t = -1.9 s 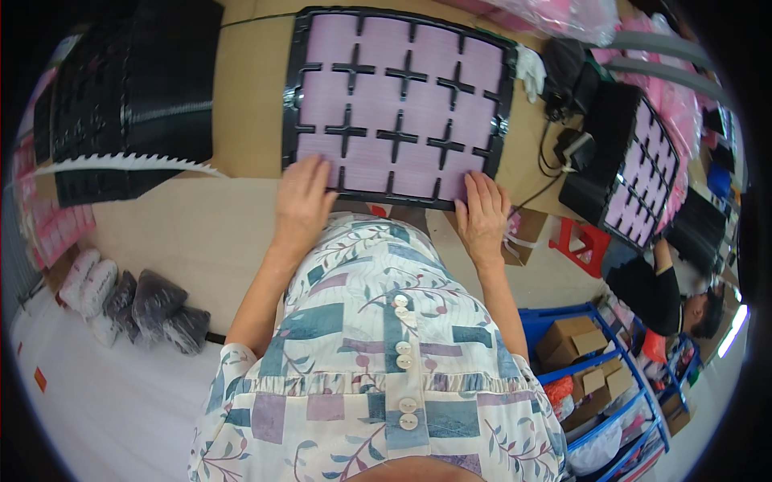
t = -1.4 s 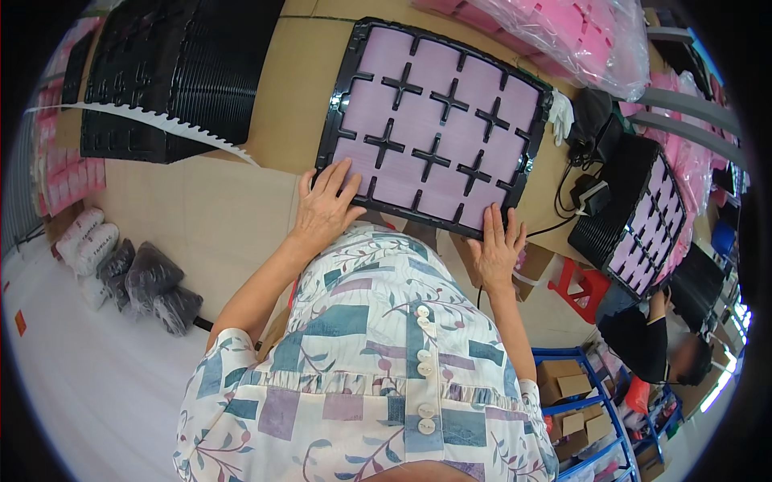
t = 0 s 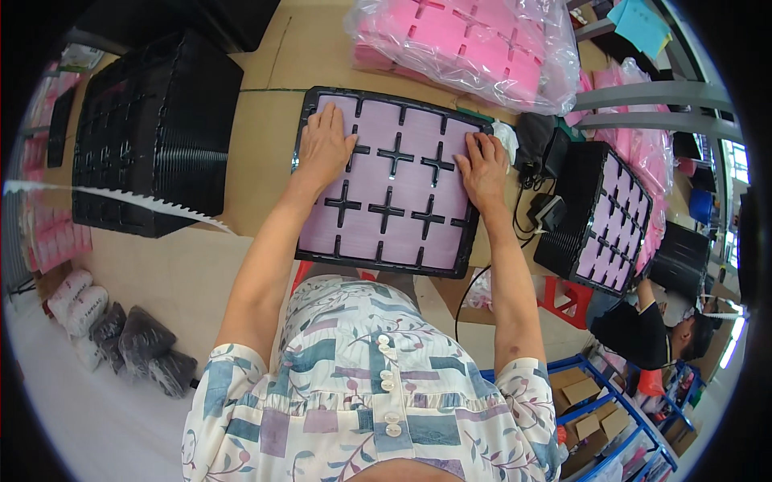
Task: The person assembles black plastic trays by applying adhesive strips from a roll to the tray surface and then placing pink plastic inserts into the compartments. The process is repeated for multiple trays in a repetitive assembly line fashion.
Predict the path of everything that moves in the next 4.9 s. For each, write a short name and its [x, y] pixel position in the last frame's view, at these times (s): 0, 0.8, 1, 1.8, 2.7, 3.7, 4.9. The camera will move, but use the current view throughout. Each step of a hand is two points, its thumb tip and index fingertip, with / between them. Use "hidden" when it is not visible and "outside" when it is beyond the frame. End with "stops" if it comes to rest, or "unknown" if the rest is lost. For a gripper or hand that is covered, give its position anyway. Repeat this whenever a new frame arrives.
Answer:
black plastic tray lined with pink foam: [391, 181] [441, 213] [533, 239] [578, 206] [578, 203] [612, 227] [612, 227]
white notched strip of adhesive tabs: [127, 196] [127, 196] [127, 196] [127, 196] [127, 196] [126, 178] [169, 185]
left hand: [349, 137]/[338, 109] [332, 209]/[313, 185] [450, 221]/[441, 189] [541, 199]/[535, 165] [541, 192]/[532, 164] [229, 199]/[228, 192] [262, 202]/[273, 200]
right hand: [460, 156]/[472, 135] [524, 252]/[539, 241] [587, 282]/[596, 277] [613, 238]/[619, 234] [613, 236]/[618, 234] [287, 238]/[282, 229] [334, 267]/[326, 260]

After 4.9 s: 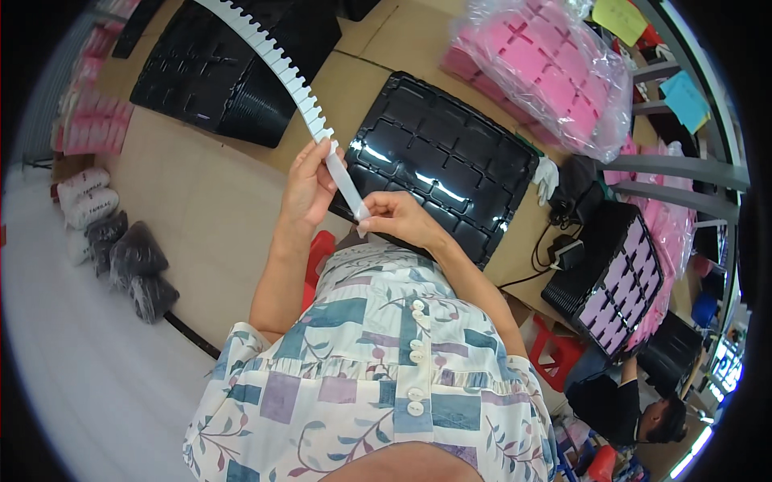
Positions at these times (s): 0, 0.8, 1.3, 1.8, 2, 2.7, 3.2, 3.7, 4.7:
white notched strip of adhesive tabs: [277, 63] [279, 51] [253, 71] [152, 146] [216, 140] [245, 125] [233, 131] [226, 135] [228, 115]
small white adhesive tab: hidden hidden [360, 175] [369, 196] [359, 198] [362, 194] hidden hidden hidden
left hand: [323, 140]/[333, 143] [364, 165]/[363, 148] [357, 159]/[358, 160] [286, 213]/[286, 214] [307, 206]/[308, 204] [322, 191]/[327, 188] [320, 188]/[326, 184] [333, 186]/[338, 180] [347, 170]/[352, 176]
right hand: [363, 226]/[358, 218] [372, 168]/[374, 170] [367, 180]/[368, 179] [377, 194]/[380, 192] [365, 195]/[370, 193] [369, 192]/[375, 190] [368, 197]/[370, 193] [391, 178]/[389, 178] [362, 182]/[366, 180]

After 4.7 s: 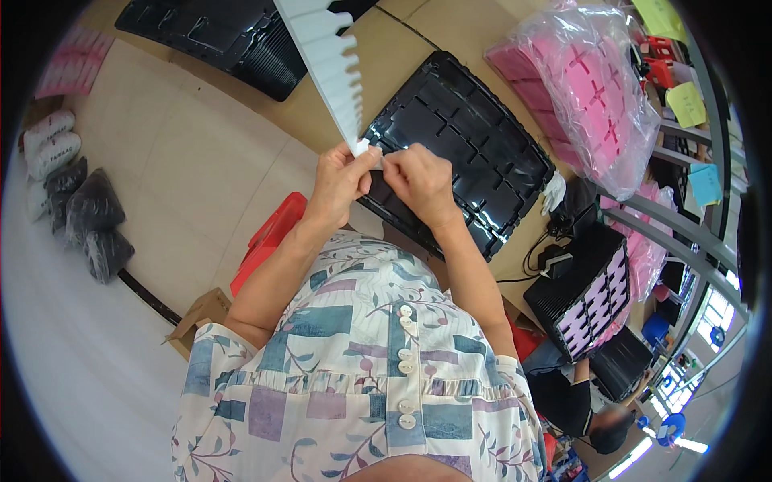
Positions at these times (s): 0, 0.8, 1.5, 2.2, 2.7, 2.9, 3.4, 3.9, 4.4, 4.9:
white notched strip of adhesive tabs: [326, 58] [326, 60] [289, 75] [298, 69] [312, 43] [337, 37] [315, 37] [288, 43] [161, 135] [181, 101]
small white adhesive tab: [376, 161] [444, 111] [441, 83] [445, 84] hidden hidden hidden hidden hidden hidden
small white adhesive tab: hidden hidden hidden hidden hidden hidden [396, 160] [408, 177] [526, 175] [524, 171]
left hand: [375, 149]/[378, 155] [336, 152]/[345, 161] [347, 158]/[352, 167] [348, 161]/[353, 168] [372, 161]/[378, 165] [387, 152]/[387, 159] [393, 147]/[394, 147] [390, 153]/[397, 151] [343, 217]/[345, 221] [375, 203]/[375, 208]
right hand: [389, 165]/[396, 165] [454, 109]/[454, 113] [447, 80]/[453, 81] [450, 82]/[455, 82] [448, 158]/[450, 148] [420, 153]/[412, 147] [402, 157]/[406, 157] [412, 179]/[416, 175] [532, 176]/[532, 175] [528, 171]/[531, 171]

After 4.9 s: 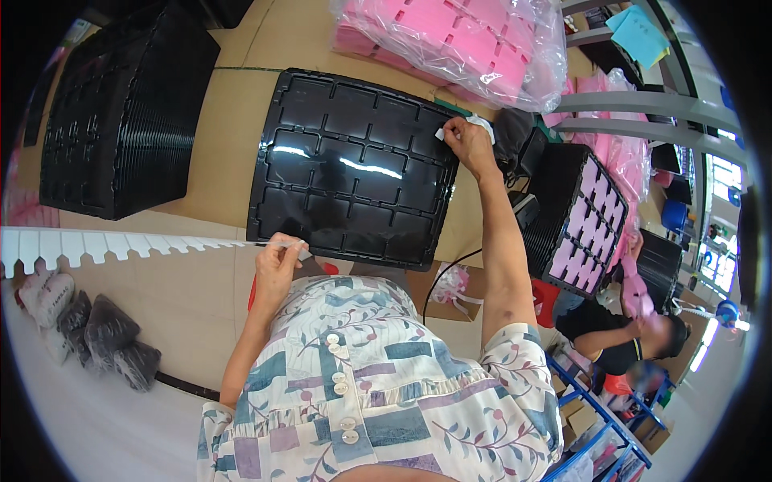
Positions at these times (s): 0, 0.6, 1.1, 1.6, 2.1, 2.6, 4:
white notched strip of adhesive tabs: [109, 245] [129, 223] [166, 163] [178, 126] [173, 139] [127, 236] [135, 208]
small white adhesive tab: hidden hidden hidden hidden [334, 212] [424, 233] [410, 250]
left hand: [298, 243]/[301, 246] [310, 227]/[312, 231] [319, 223]/[327, 221] [330, 211]/[318, 190] [327, 204]/[328, 199] [305, 247]/[302, 251] [301, 242]/[300, 243]
right hand: [444, 131]/[448, 129] [439, 136]/[445, 133] [451, 173]/[454, 173] [339, 201]/[341, 194] [342, 209]/[345, 208] [434, 229]/[433, 228] [419, 252]/[425, 253]

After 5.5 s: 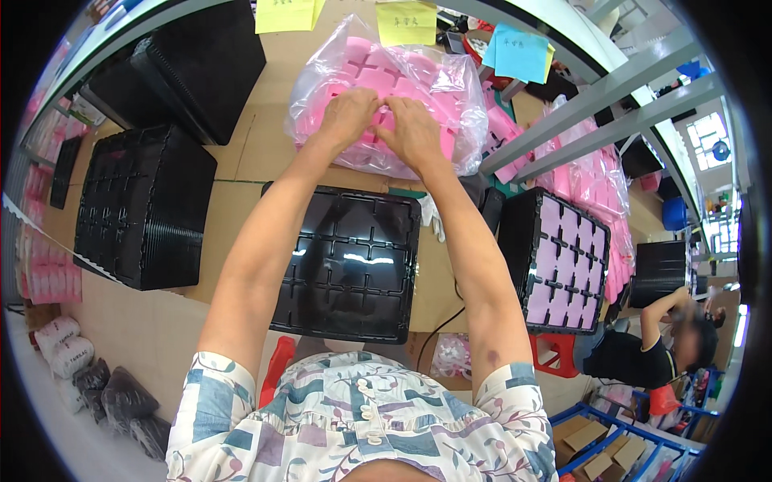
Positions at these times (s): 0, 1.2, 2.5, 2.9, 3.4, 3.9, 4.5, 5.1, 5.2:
pink slotted foam sheet: [380, 106] [361, 205] [343, 257] [344, 256] [339, 263] stops
left hand: [379, 104]/[369, 105] [289, 230]/[286, 226] [279, 292]/[279, 291] [274, 299]/[271, 296] [269, 305]/[260, 294] [269, 305]/[265, 302] [268, 304]/[267, 299] stops
right hand: [383, 111]/[391, 101] [437, 242]/[434, 211] [413, 296]/[408, 300] [411, 307]/[416, 313] [401, 318]/[413, 312] [400, 319]/[407, 315] stops

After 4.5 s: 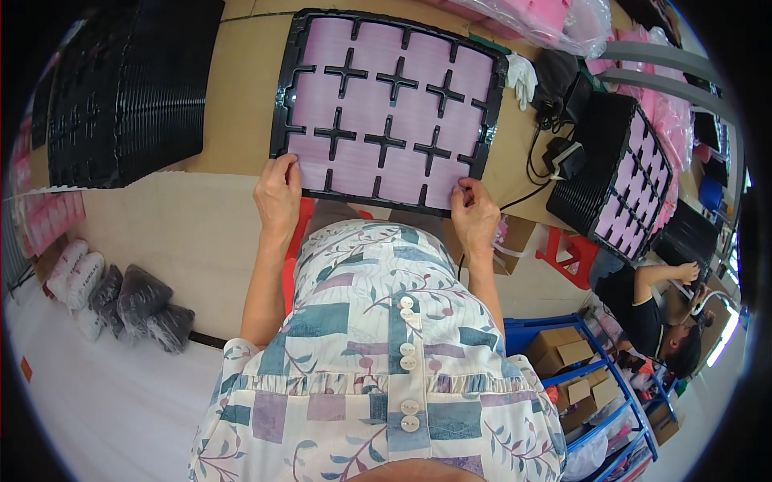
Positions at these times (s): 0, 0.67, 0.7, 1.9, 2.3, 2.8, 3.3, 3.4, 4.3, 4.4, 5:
left hand: [293, 164]/[291, 158] [293, 163]/[288, 153] [293, 163]/[287, 154] [296, 165]/[289, 157] [297, 166]/[290, 156] [298, 170]/[290, 155] [316, 175]/[323, 144] [316, 174]/[324, 143] [347, 66]/[334, 40] [346, 62]/[331, 36] [338, 58]/[329, 34]
right hand: [459, 189]/[464, 185] [458, 190]/[462, 186] [457, 190]/[462, 186] [462, 189]/[466, 190] [459, 188]/[464, 189] [460, 194]/[465, 190] [428, 216]/[448, 180] [429, 216]/[447, 180] [443, 162]/[442, 148] [449, 153]/[449, 139] [470, 91]/[474, 73]

